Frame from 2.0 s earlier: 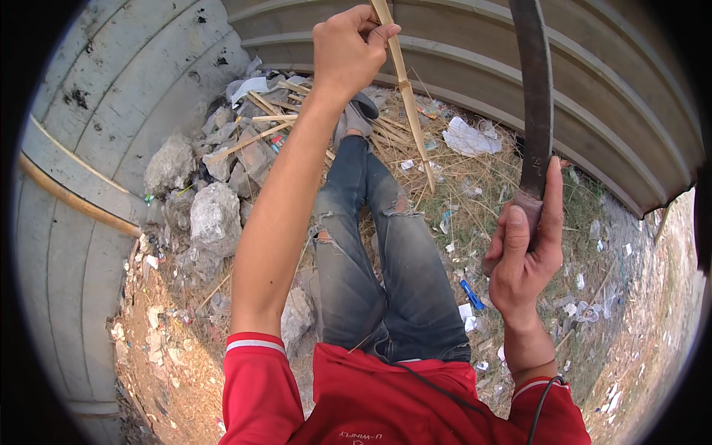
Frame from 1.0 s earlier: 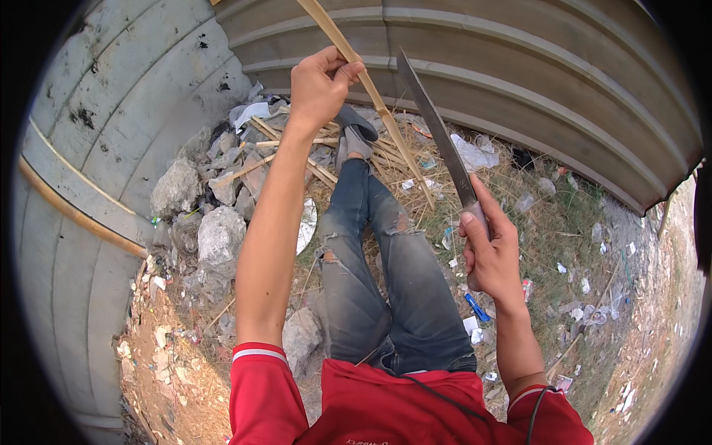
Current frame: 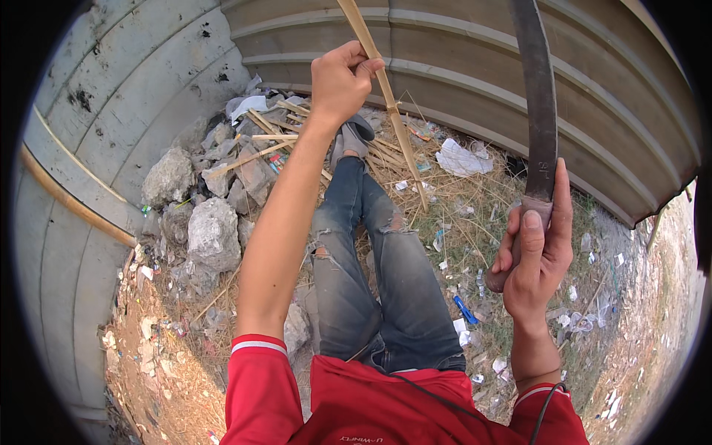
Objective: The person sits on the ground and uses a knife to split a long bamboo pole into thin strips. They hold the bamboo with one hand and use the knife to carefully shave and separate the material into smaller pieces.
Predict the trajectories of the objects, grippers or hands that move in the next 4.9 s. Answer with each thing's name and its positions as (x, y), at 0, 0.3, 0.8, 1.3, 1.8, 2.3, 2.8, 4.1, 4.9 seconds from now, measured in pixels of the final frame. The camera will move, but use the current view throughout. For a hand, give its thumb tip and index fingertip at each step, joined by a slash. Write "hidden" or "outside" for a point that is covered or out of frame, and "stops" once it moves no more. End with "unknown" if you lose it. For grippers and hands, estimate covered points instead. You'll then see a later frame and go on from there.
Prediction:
long thin bamboo strip: (378, 69) (371, 64) (374, 72) (382, 73) (374, 86) (349, 93) (343, 222) (373, 234) (358, 246)
machete with dark blade: (542, 150) (473, 170) (500, 160) (431, 207) (419, 208) (482, 261) (488, 276) stops
blue utility knife: (464, 309) (464, 309) (464, 309) (464, 309) (464, 309) (464, 309) (463, 304) (374, 275) (355, 254)
left hand: (377, 60)/(376, 57) (371, 61)/(368, 58) (372, 58)/(368, 55) (382, 59)/(373, 58) (377, 60)/(364, 64) (331, 65)/(323, 65) (258, 275)/(263, 272) (345, 294)/(349, 298) (336, 302)/(334, 311)
right hand: (519, 212)/(534, 168) (496, 227)/(498, 190) (522, 213)/(526, 177) (442, 239)/(445, 222) (428, 243)/(431, 224) (474, 285)/(486, 271) (457, 312)/(463, 301) (383, 286)/(389, 278) (359, 259)/(380, 255)

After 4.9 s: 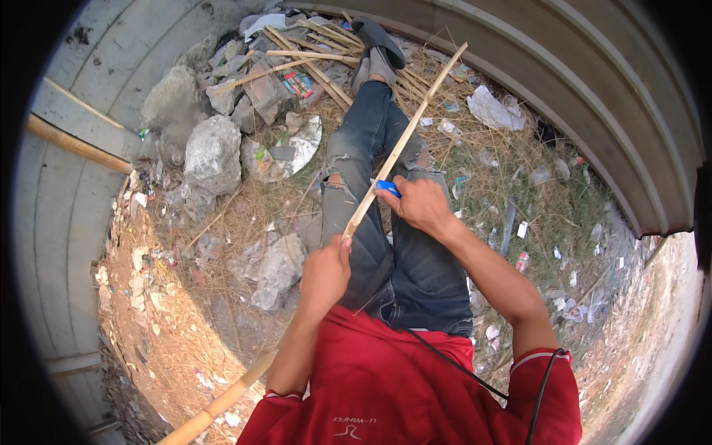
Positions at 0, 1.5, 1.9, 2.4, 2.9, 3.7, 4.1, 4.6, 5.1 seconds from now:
long thin bamboo strip: (380, 178) (393, 214) (382, 201) (411, 190) (399, 177) (401, 167) (399, 193) (403, 207) (403, 206)
blue utility knife: (389, 188) (482, 150) (507, 158) (398, 243) (390, 221) (403, 220) (438, 164) (480, 140) (467, 145)
left hand: (347, 241)/(342, 250) (346, 263)/(341, 273) (339, 256)/(338, 264) (375, 244)/(378, 236) (368, 231)/(366, 221) (365, 229)/(369, 222) (363, 250)/(363, 242) (359, 264)/(353, 254) (353, 266)/(361, 267)
right hand: (379, 194)/(402, 192) (464, 149)/(475, 142) (495, 153)/(501, 160) (389, 245)/(407, 246) (381, 227)/(404, 218) (396, 225)/(414, 221) (423, 175)/(437, 178) (471, 140)/(483, 144) (472, 130)/(465, 150)

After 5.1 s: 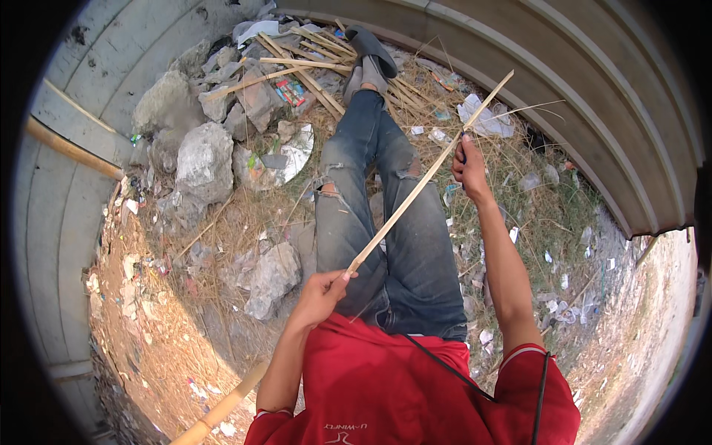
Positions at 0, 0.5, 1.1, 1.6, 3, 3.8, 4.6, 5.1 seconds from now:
long thin bamboo strip: (397, 214) (390, 211) (361, 194) (391, 194) (391, 182) (371, 215) (386, 212) (389, 210)
blue utility knife: (461, 154) (496, 145) (496, 154) (434, 166) (379, 233) (534, 164) (450, 159) (421, 180)
left hand: (348, 274)/(356, 274) (335, 271)/(331, 261) (321, 264)/(334, 273) (346, 263)/(352, 260) (354, 249)/(351, 243) (307, 285)/(311, 283) (333, 270)/(336, 270) (338, 271)/(344, 273)
right hand: (465, 138)/(458, 159) (471, 135)/(477, 134) (478, 149)/(484, 149) (401, 170)/(411, 162) (377, 224)/(395, 222) (528, 159)/(524, 173) (449, 158)/(450, 171) (425, 177)/(424, 187)

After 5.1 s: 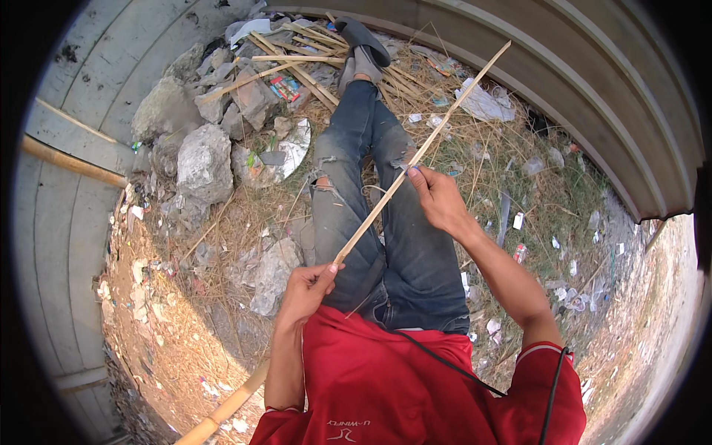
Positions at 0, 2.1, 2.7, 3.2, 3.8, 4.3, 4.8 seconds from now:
long thin bamboo strip: (383, 201) (386, 161) (390, 165) (325, 160) (367, 154) (374, 157) (364, 160)
blue utility knife: (413, 169) (372, 204) (395, 192) (394, 229) (381, 185) (391, 182) (358, 223)
left hand: (334, 266)/(341, 267) (351, 231)/(359, 231) (354, 234)/(350, 221) (317, 215)/(324, 212) (340, 217)/(357, 221) (344, 225)/(355, 215) (339, 223)/(347, 208)
right hand: (416, 165)/(418, 176) (373, 201)/(378, 206) (371, 202)/(384, 215) (373, 232)/(375, 226) (348, 194)/(365, 188) (357, 187)/(368, 192) (351, 228)/(370, 223)

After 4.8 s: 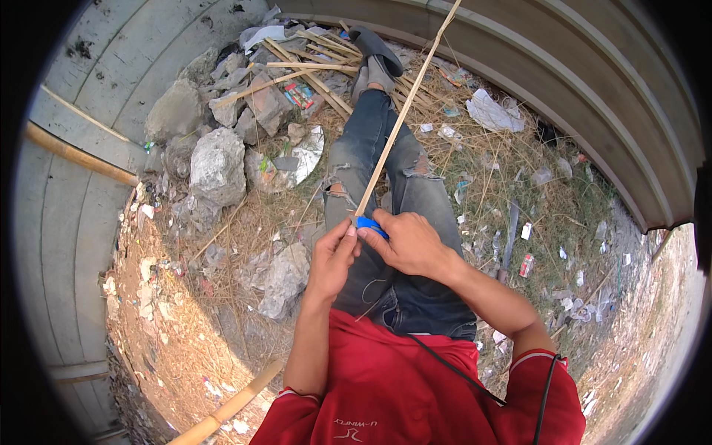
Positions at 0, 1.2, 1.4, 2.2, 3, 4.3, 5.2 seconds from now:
blue utility knife: (372, 228) (369, 233) (368, 229) (364, 231) (421, 172) (373, 218) (371, 231)
left hand: (353, 228)/(360, 214) (363, 232)/(362, 227) (356, 229)/(356, 230) (361, 236)/(358, 237) (350, 250)/(360, 256) (354, 241)/(355, 242) (350, 236)/(350, 229)
right hand: (364, 233)/(382, 229) (366, 244)/(373, 241) (362, 240)/(370, 235) (366, 241)/(375, 233) (418, 179)/(426, 181) (386, 220)/(387, 217) (382, 236)/(384, 232)

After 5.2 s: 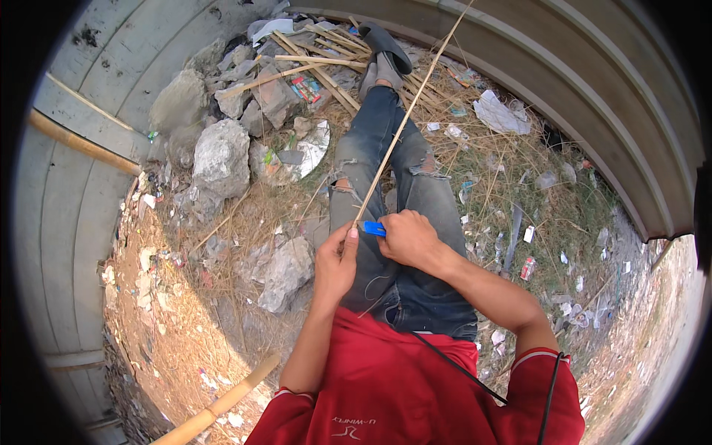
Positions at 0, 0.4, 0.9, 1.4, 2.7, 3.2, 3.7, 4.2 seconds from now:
long thin bamboo strip: (379, 171) (380, 183) (390, 194) (352, 197) (370, 169) (371, 186) (377, 212) (402, 143)
blue utility knife: (375, 228) (409, 150) (447, 130) (506, 123) (363, 229) (388, 169) (493, 110) (471, 96)
left hand: (354, 232)/(354, 225) (352, 244)/(345, 234) (350, 262)/(348, 249) (319, 269)/(328, 260) (344, 235)/(354, 230) (347, 247)/(356, 244) (323, 284)/(332, 279) (347, 250)/(352, 233)
right hand: (386, 233)/(387, 229) (417, 165)/(418, 164) (448, 141)/(455, 139) (487, 122)/(493, 132) (374, 231)/(377, 225) (403, 178)/(401, 175) (491, 124)/(492, 124) (443, 89)/(437, 92)

